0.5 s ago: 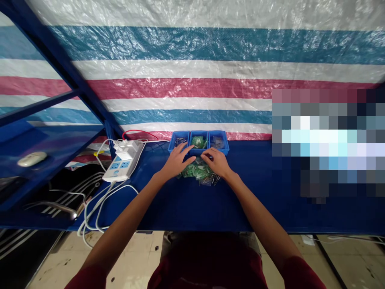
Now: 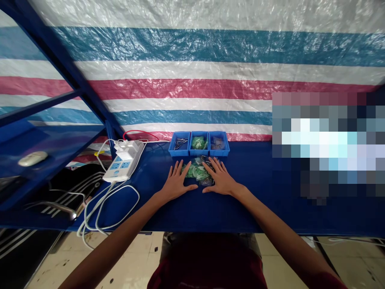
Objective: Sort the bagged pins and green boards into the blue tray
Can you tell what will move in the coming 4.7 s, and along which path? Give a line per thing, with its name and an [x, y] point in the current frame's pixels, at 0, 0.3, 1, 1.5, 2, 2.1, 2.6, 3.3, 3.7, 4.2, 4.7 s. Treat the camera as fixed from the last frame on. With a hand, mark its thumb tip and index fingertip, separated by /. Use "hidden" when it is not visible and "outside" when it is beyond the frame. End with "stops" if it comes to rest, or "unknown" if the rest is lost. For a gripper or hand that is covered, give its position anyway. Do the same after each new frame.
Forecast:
left hand: [197, 186]/[190, 162] [197, 178]/[193, 160] [194, 169]/[194, 157] [194, 169]/[193, 156] unknown
right hand: [202, 191]/[202, 163] [198, 182]/[202, 160] unknown

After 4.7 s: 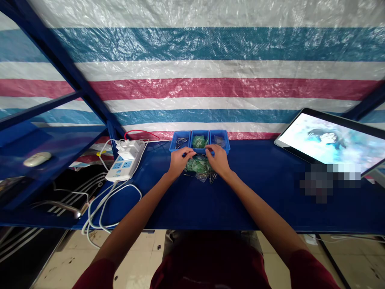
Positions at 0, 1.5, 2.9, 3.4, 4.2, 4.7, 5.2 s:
right hand: [207, 150]/[204, 149] [198, 152]/[198, 156] [203, 152]/[201, 156] [199, 157]/[197, 157] [201, 155]/[201, 163] [199, 157]/[197, 156] [200, 156]/[198, 160]

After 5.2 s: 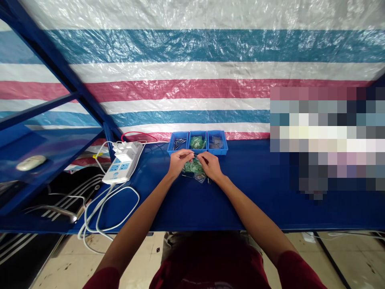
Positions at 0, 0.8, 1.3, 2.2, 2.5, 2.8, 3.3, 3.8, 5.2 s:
small clear bag with green board: hidden hidden hidden [188, 158] [192, 157] [194, 154] stops
left hand: [194, 154]/[193, 154] [184, 146]/[185, 144] [192, 158]/[188, 160] [184, 149]/[182, 152] [186, 150]/[185, 151] [195, 155]/[190, 150] [191, 151]/[195, 153] [196, 155]/[191, 151] [192, 152]/[193, 152]
right hand: [198, 156]/[196, 160] [200, 155]/[200, 163] [201, 155]/[200, 161] [195, 157]/[195, 154] [197, 157]/[196, 161] [199, 156]/[198, 159] [201, 155]/[198, 154] [201, 155]/[198, 150] [200, 155]/[198, 156]

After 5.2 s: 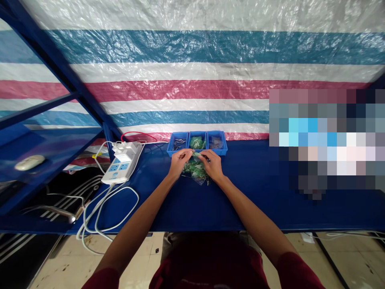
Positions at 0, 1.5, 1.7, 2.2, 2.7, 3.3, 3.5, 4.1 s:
small clear bag with green board: [196, 155] [192, 145] [197, 143] hidden hidden hidden hidden hidden
left hand: [192, 152]/[193, 153] [189, 147]/[189, 146] [195, 144]/[194, 141] [192, 187]/[193, 161] [195, 178]/[195, 160] [194, 172]/[194, 159] [193, 170]/[192, 159] [191, 162]/[192, 163]
right hand: [199, 156]/[198, 156] [206, 153]/[200, 153] [207, 154]/[200, 154] [200, 183]/[198, 159] [198, 180]/[198, 159] [197, 173]/[198, 158] [196, 173]/[198, 157] [200, 173]/[197, 159]

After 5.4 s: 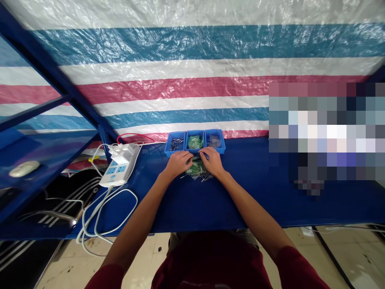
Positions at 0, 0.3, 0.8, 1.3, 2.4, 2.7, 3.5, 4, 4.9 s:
left hand: [190, 159]/[192, 160] [187, 155]/[191, 153] [191, 151]/[188, 144] [195, 154]/[192, 151] [193, 157]/[194, 154] [193, 155]/[191, 150] [193, 155]/[192, 155] [192, 154]/[191, 153] [192, 153]/[190, 148]

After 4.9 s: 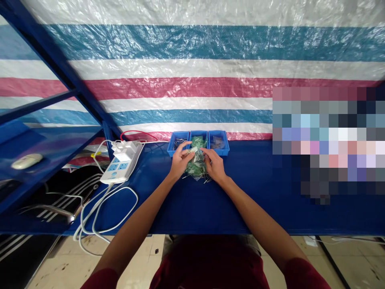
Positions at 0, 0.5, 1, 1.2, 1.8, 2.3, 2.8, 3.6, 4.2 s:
left hand: [195, 153]/[194, 147] [198, 155]/[196, 154] [192, 150]/[197, 153] [196, 153]/[194, 156] [189, 152]/[196, 149] [197, 154]/[194, 150] [199, 157]/[195, 157] [198, 154]/[196, 148] [197, 154]/[195, 155]

